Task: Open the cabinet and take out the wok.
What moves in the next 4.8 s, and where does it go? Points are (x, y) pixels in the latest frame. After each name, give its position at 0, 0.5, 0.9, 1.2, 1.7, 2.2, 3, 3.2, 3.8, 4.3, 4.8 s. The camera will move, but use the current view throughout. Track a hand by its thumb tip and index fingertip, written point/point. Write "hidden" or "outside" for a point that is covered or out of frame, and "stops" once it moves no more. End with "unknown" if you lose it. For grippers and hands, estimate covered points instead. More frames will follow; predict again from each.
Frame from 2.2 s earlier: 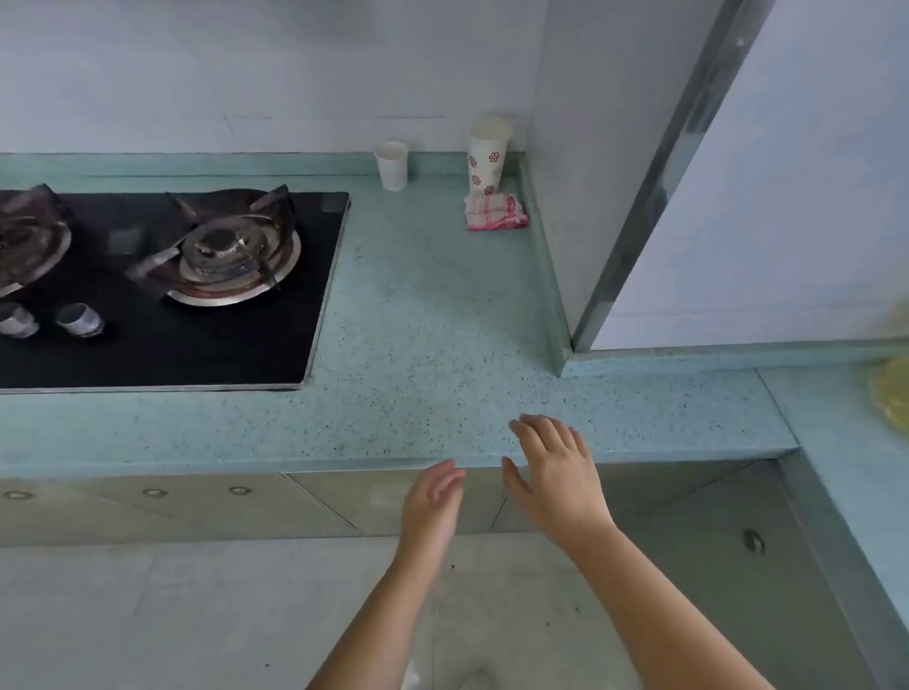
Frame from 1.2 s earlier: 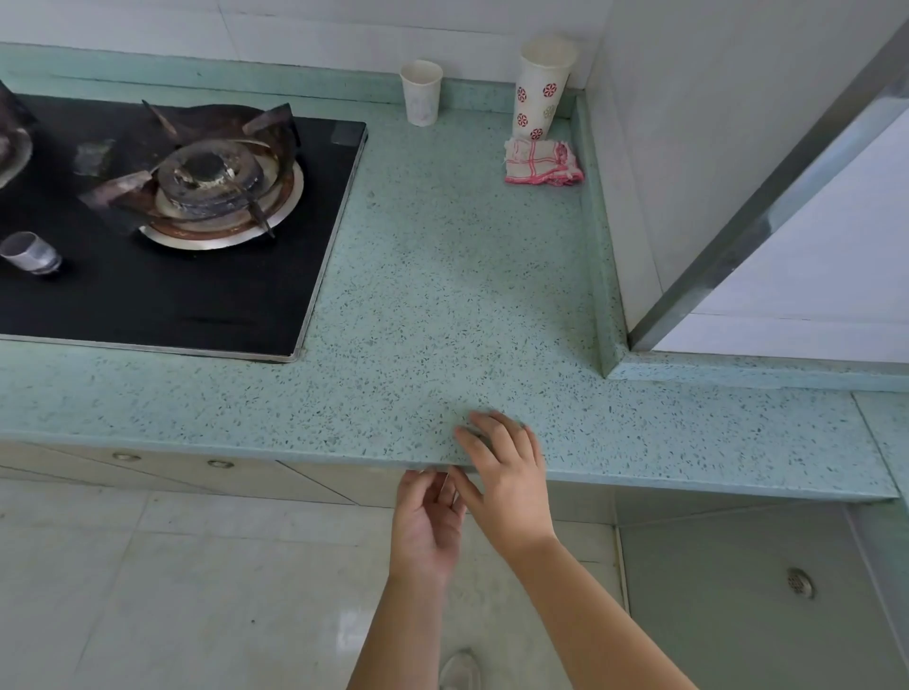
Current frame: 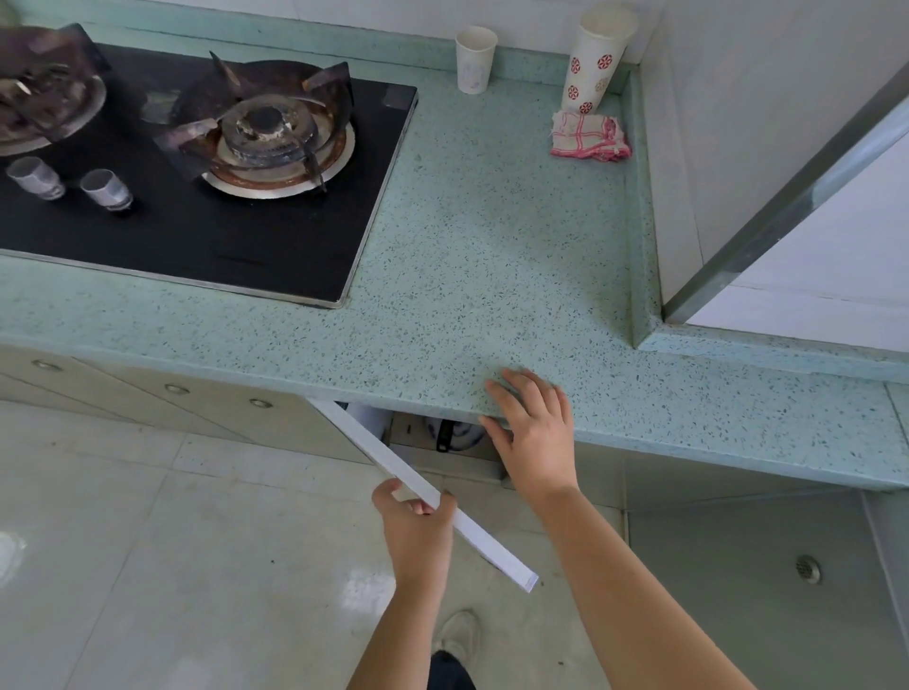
olive cabinet door with silver edge: (423, 498) (377, 543) (331, 559) (289, 536) (280, 533) stops
black wok with long handle: (446, 434) (446, 434) (446, 434) (446, 434) (446, 434) (446, 434) (446, 434) (446, 434) (455, 391) (455, 397) (457, 400)
left hand: (448, 492)/(407, 476) (382, 563)/(354, 516) (307, 582)/(286, 533) (213, 574)/(222, 535) (213, 567)/(217, 531) (277, 543)/(269, 501) (411, 464)/(411, 448) (421, 440)/(421, 429) (453, 421)/(447, 415) (455, 430)/(457, 427) (460, 436)/(461, 431)
right hand: (490, 409)/(493, 387) (488, 414)/(492, 391) (442, 426)/(454, 391) (394, 437)/(404, 403) (395, 431)/(402, 400) (400, 450)/(408, 414) (445, 453)/(449, 436) (447, 429)/(453, 415) (447, 404)/(454, 403) (439, 404)/(441, 413) (444, 408)/(450, 419)

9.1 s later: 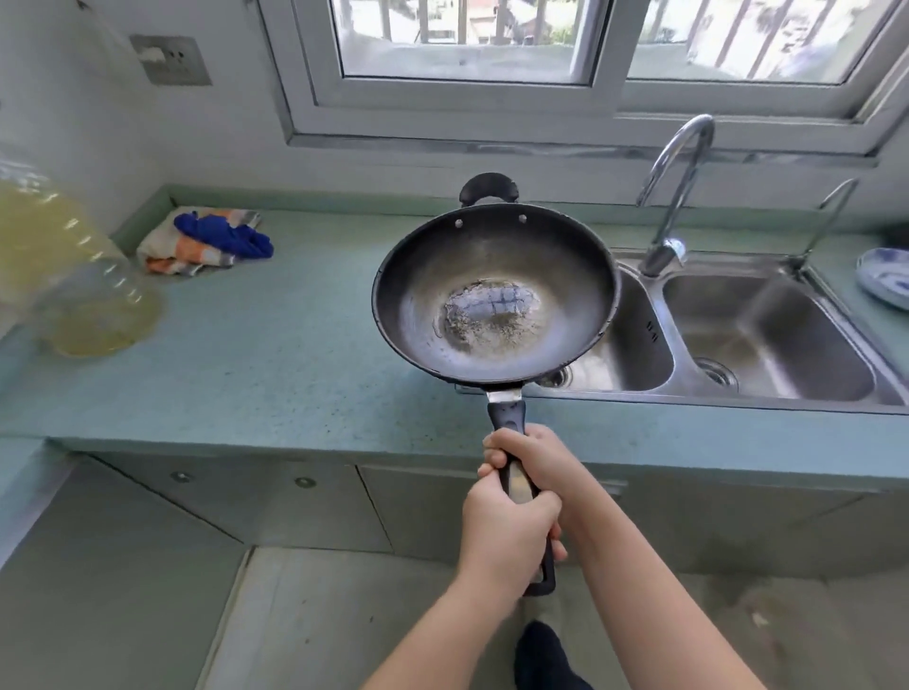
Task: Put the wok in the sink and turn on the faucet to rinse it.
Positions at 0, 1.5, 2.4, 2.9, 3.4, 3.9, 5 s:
black wok with long handle: (496, 297) (562, 309) stops
left hand: (542, 504)/(540, 492) (622, 432)/(622, 423) (616, 424)/(605, 407) (641, 369)/(624, 345) (661, 347)/(654, 332) (665, 342)/(649, 334) (642, 353)/(617, 346)
right hand: (479, 442)/(496, 447) (576, 402)/(590, 403) (620, 414)/(615, 408) (680, 336)/(675, 332) (693, 272)/(688, 272) (683, 270)/(681, 270) (677, 323)/(676, 316)

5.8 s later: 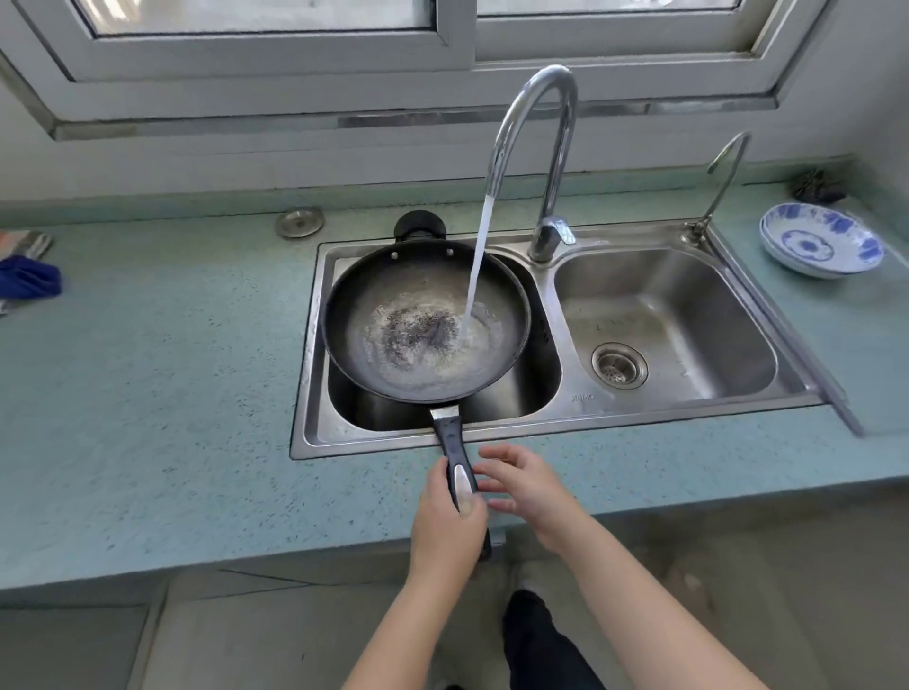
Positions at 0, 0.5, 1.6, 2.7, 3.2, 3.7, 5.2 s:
black wok with long handle: (426, 324) (426, 325) (451, 333) (440, 342) (425, 336) (441, 340) (457, 314)
left hand: (474, 490)/(455, 457) (488, 491)/(482, 461) (487, 543)/(483, 488) (495, 519)/(468, 457) (479, 507)/(428, 456) (496, 505)/(474, 462) (424, 515)/(432, 498)
right hand: (475, 463)/(472, 452) (460, 464)/(452, 471) (448, 475)/(450, 472) (462, 471)/(451, 477) (447, 476)/(419, 493) (456, 467)/(451, 486) (420, 444)/(410, 456)

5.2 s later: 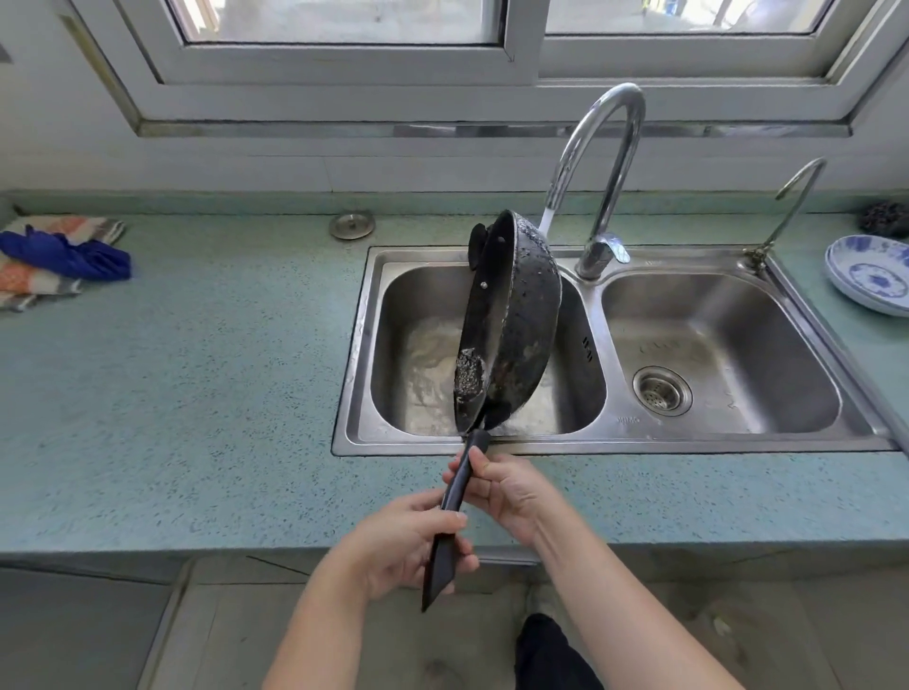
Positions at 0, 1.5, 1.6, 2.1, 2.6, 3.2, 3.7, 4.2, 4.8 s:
black wok with long handle: (506, 324) (489, 322) (490, 316) (490, 300) (493, 297) (493, 297) (490, 295) (497, 296) (500, 296)
left hand: (467, 524)/(475, 508) (504, 530)/(491, 516) (507, 522)/(496, 509) (503, 474)/(506, 476) (512, 463)/(510, 480) (511, 461)/(510, 479) (511, 461)/(510, 477) (526, 459)/(523, 478) (531, 459)/(527, 477)
right hand: (463, 452)/(454, 463) (468, 447)/(494, 447) (468, 440)/(492, 437) (473, 414)/(498, 413) (473, 412)/(503, 412) (467, 413)/(499, 415) (462, 411)/(496, 409) (477, 412)/(508, 412) (476, 412)/(506, 411)

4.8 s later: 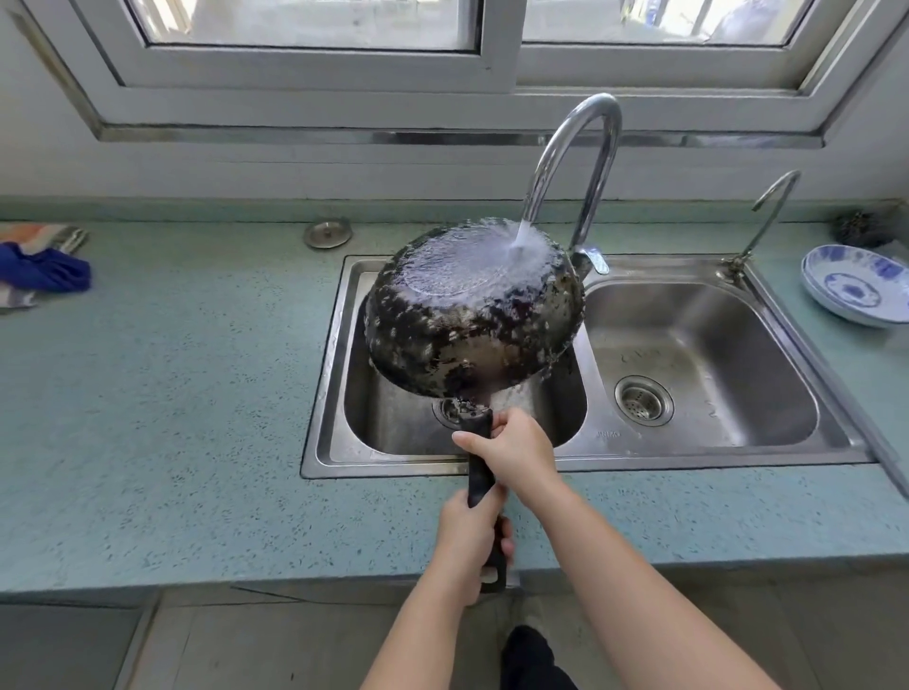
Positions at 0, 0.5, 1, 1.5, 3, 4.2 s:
black wok with long handle: (474, 310) (474, 311) (473, 311) (466, 307) (456, 308) (453, 340)
left hand: (507, 481)/(503, 500) (508, 482)/(503, 503) (504, 481)/(500, 503) (492, 502)/(490, 501) (446, 522)/(444, 506) (487, 501)/(473, 510)
right hand: (450, 432)/(482, 429) (458, 432)/(491, 431) (456, 431)/(486, 429) (441, 428)/(467, 425) (433, 436)/(421, 448) (458, 484)/(463, 464)

